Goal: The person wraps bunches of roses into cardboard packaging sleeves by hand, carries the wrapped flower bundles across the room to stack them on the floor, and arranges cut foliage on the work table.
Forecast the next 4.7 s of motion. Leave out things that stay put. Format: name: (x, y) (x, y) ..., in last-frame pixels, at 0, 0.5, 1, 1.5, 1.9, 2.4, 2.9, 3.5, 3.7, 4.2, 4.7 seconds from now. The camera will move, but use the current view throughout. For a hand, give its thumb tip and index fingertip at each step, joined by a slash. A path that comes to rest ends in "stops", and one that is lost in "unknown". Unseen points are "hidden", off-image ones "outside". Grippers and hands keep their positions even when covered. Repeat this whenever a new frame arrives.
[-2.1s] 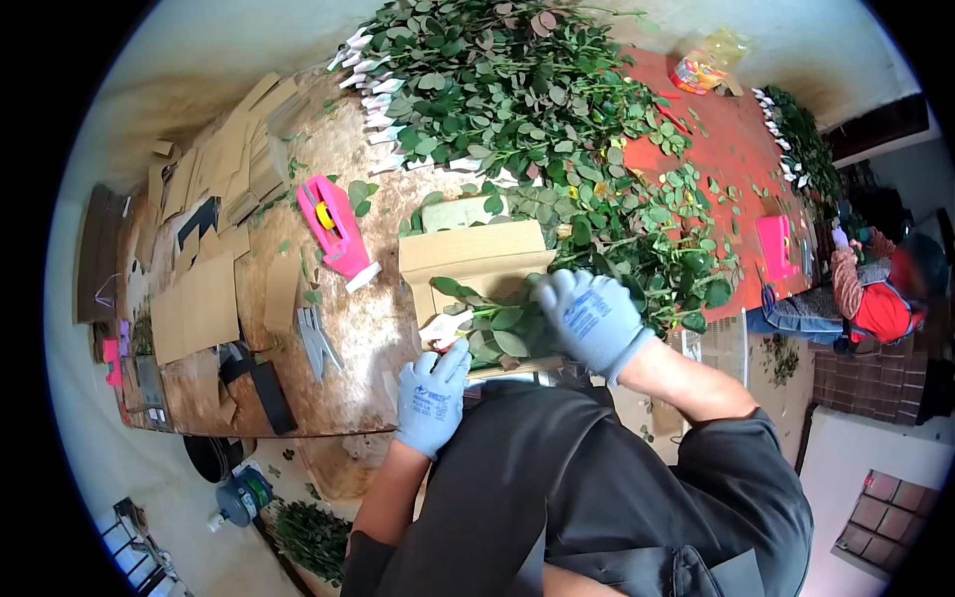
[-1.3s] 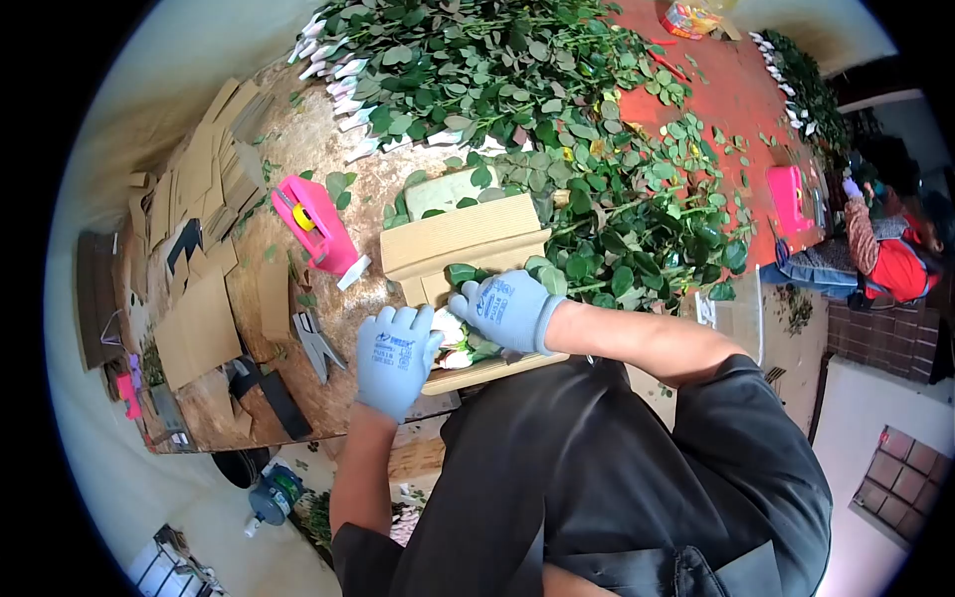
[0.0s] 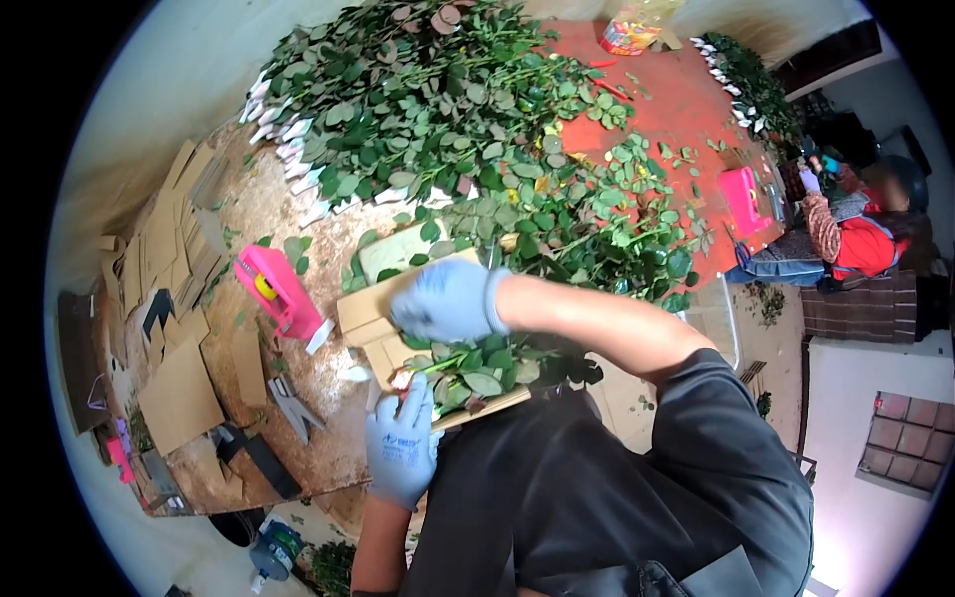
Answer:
leafy long-stemmed rose: hidden (485, 194) (459, 307) (471, 348) (469, 343) (470, 342) (471, 342) (480, 327) stops
leafy long-stemmed rose: hidden hidden hidden hidden hidden hidden hidden (446, 165) (449, 166) (411, 110) (458, 181)
white mesh bud cap: hidden (410, 218) (354, 344) (393, 357) (391, 360) (393, 357) (342, 352) stops
left hand: (435, 437)/(426, 390) (442, 431)/(425, 390) (434, 440)/(424, 399) (433, 434)/(428, 395) (426, 423)/(409, 385) (369, 378)/(371, 375) (420, 411)/(418, 380) stops
right hand: (410, 328)/(408, 321) (459, 184)/(459, 182) (478, 306)/(462, 286) (446, 378)/(438, 344) (425, 358)/(417, 349) (427, 352)/(420, 343) (425, 360)/(412, 347) (427, 163)/(429, 158) (444, 168)/(444, 158) (457, 124)/(456, 116) (502, 179)/(503, 168)

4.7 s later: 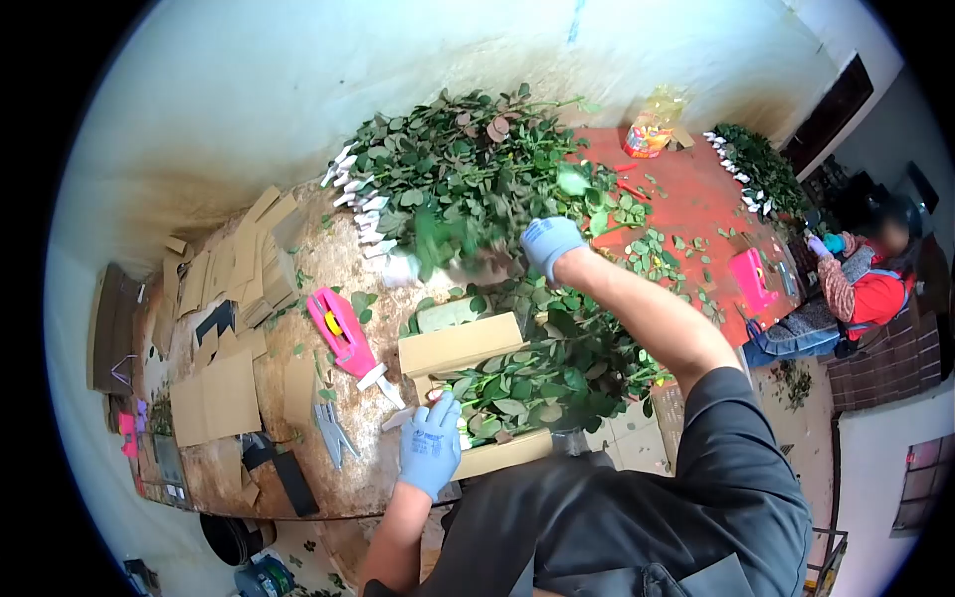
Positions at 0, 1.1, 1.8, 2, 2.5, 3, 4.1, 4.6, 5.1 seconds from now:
leafy long-stemmed rose: (504, 257) (516, 251) (478, 282) stops
leafy long-stemmed rose: hidden hidden (467, 247) (469, 247) (473, 208) (513, 363) (508, 371) (512, 372) (508, 365)
white mesh bud cap: hidden hidden (378, 243) (378, 243) (385, 227) (407, 392) (433, 381) (439, 377) (393, 432)
left hand: (453, 430)/(457, 405) (455, 431)/(457, 407) (456, 430)/(456, 404) (456, 430)/(457, 404) (459, 431)/(457, 404) (452, 430)/(452, 408) (456, 430)/(456, 404) (420, 390)/(420, 391) (376, 420)/(367, 415)
right hand: (537, 260)/(538, 252) (535, 255)/(533, 248) (452, 253)/(450, 247) (460, 251)/(457, 245) (472, 191)/(471, 186) (535, 352)/(533, 343) (463, 379)/(467, 372) (470, 378)/(465, 372) (466, 378)/(456, 369)

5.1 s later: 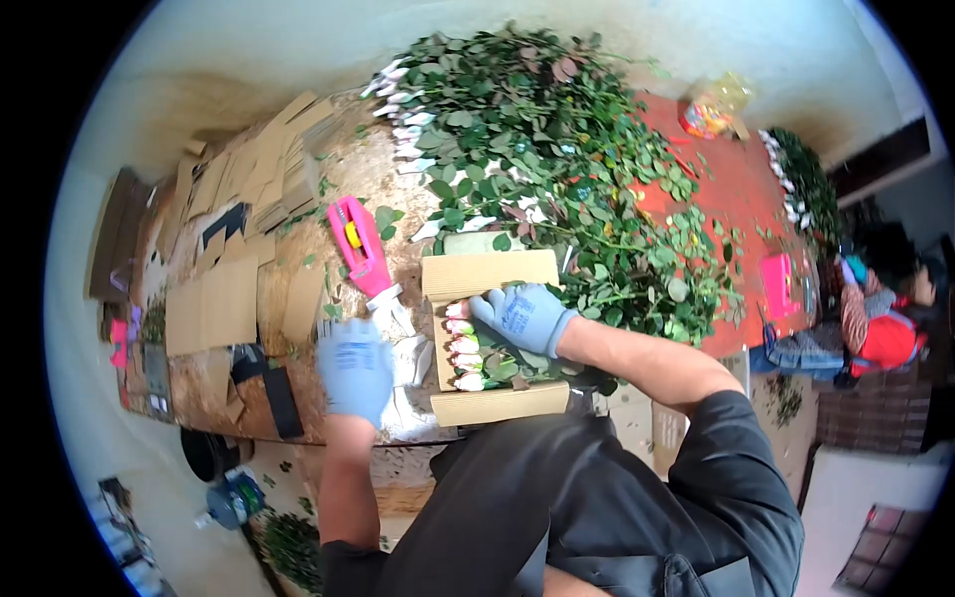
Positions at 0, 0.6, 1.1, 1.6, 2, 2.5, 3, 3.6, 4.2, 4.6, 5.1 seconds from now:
left hand: (387, 345)/(378, 338) (479, 369)/(471, 350) (470, 391)/(464, 361) (433, 380)/(429, 360) (412, 319)/(389, 295) (399, 457)/(395, 443) (406, 435)/(393, 416) (341, 499)/(337, 494) (316, 311)/(282, 290) (292, 313)/(263, 291) (323, 313)/(285, 295)
right hand: (493, 314)/(484, 302) (488, 325)/(464, 299) (492, 337)/(471, 312) (488, 333)/(477, 314) (462, 366)/(451, 332) (483, 384)/(475, 355) (478, 391)/(472, 362) (491, 393)/(480, 364) (479, 388)/(469, 360) (441, 392)/(427, 361) (465, 410)/(455, 382)

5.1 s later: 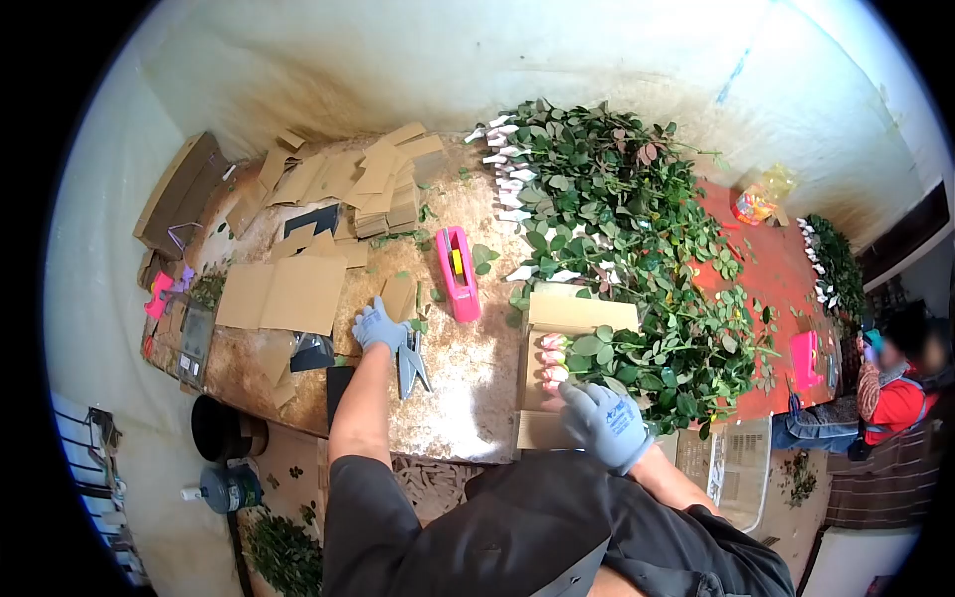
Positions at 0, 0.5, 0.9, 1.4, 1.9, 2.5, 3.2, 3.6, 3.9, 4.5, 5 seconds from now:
corrugated cardboard sleeve: (576, 361) (576, 361) (576, 361) (576, 361) (587, 368) (601, 352) (581, 356) (586, 359) (586, 370) (583, 370) (583, 362)
small rectangular cardboard piece: (397, 298) (463, 304) (583, 376) (581, 373) (573, 367) (577, 365) (568, 338) (568, 338) hidden hidden hidden
left hand: (410, 326)/(374, 300) (480, 346)/(432, 289) (546, 423)/(543, 372) (565, 398)/(569, 357) (553, 394)/(565, 358) (562, 391)/(565, 357) (576, 423)/(580, 389) (567, 418)/(574, 390) (562, 419)/(573, 392) (564, 410)/(570, 399) (564, 418)/(568, 406)
right hand: (567, 416)/(564, 390) (543, 405)/(545, 366) (594, 384)/(598, 398) (597, 391)/(595, 394) (573, 437)/(571, 404) (608, 415)/(613, 406) (582, 367)/(594, 358) (569, 311)/(575, 300) (588, 345)/(587, 337) (577, 388)/(582, 381) (574, 391)/(559, 368)

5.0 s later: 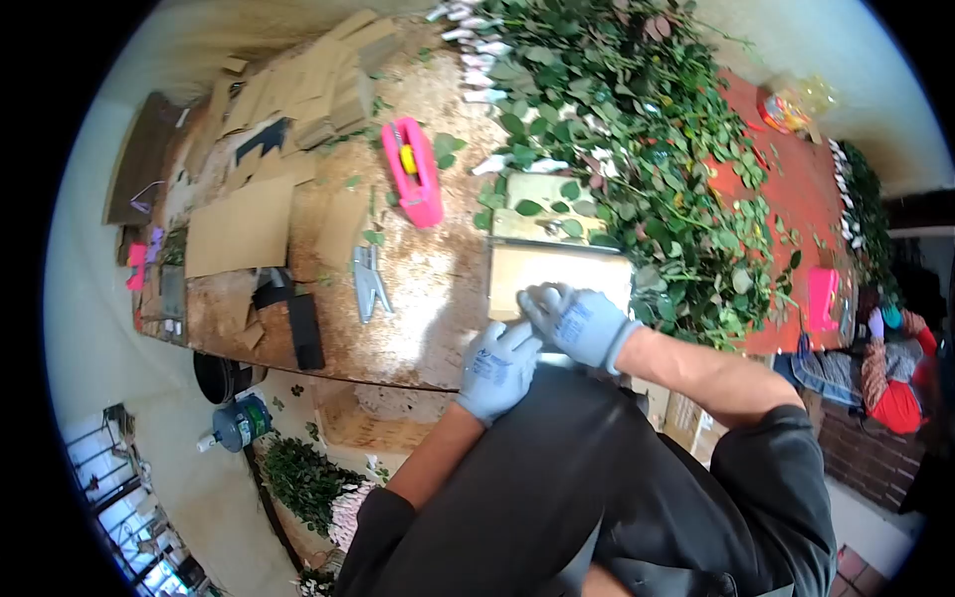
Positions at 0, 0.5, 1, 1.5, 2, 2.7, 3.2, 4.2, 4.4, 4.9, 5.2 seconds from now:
grey metal plier stapler: (369, 281) (365, 264) (455, 362) (450, 317) (452, 309) (460, 279) (477, 250) (472, 345) (479, 345) (445, 332) (533, 303)
left hand: (531, 358)/(537, 342) (396, 295)/(355, 269) (480, 389)/(484, 355) (461, 342)/(454, 326) (463, 333)/(457, 310) (439, 289)/(441, 277) (459, 239)/(459, 234) (447, 338)/(447, 327) (455, 335)/(455, 326) (438, 341)/(443, 326) (548, 321)/(559, 301)
right hand: (546, 324)/(527, 294) (542, 329)/(529, 295) (545, 327)/(531, 300) (550, 327)/(532, 303) (547, 326)/(530, 301) (559, 328)/(528, 298) (557, 321)/(526, 293) (558, 324)/(523, 295) (561, 326)/(524, 296) (544, 339)/(543, 293) (541, 372)/(579, 281)

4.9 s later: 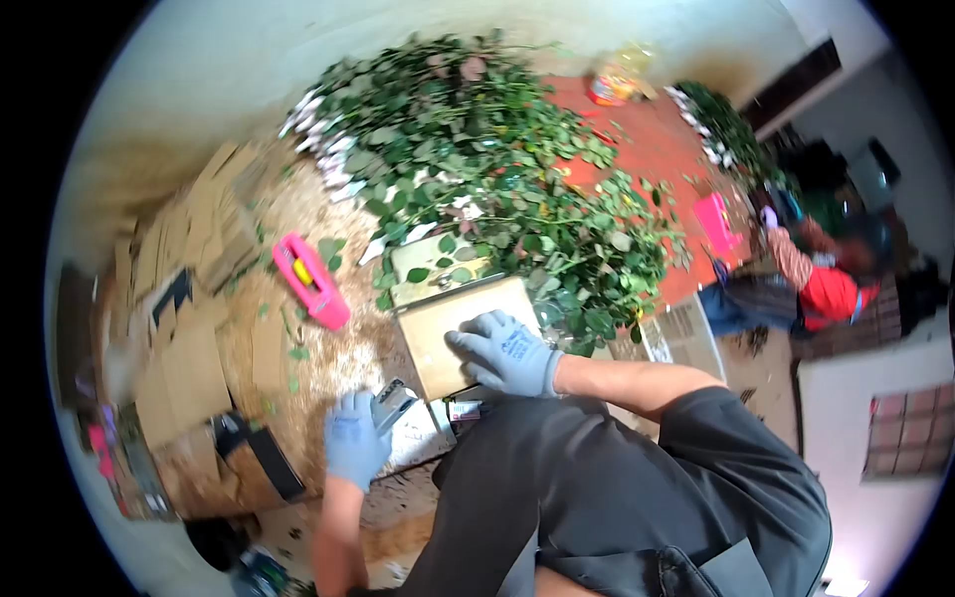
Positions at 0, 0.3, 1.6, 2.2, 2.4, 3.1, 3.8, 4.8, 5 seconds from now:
grey metal plier stapler: (389, 406) (450, 344) (553, 321) (555, 320) (571, 297) (329, 413) (335, 420) stops
corrugated cardboard sleeve: (469, 336) (482, 320) (470, 331) (469, 331) (472, 329) (467, 336) stops
left hand: (388, 416)/(386, 401) (465, 353)/(468, 335) (488, 383)/(495, 341) (488, 385)/(495, 341) (498, 383)/(493, 337) (348, 421)/(312, 414) (338, 432)/(315, 423) (336, 429)/(323, 421) (332, 424)/(317, 417)
right hand: (473, 372)/(453, 335) (482, 399)/(477, 310) (583, 338)/(573, 333) (580, 343)/(581, 336) (588, 326)/(589, 311) (356, 309)/(350, 297) (317, 314)/(328, 316) (505, 345)/(510, 345) (480, 342)/(486, 330)

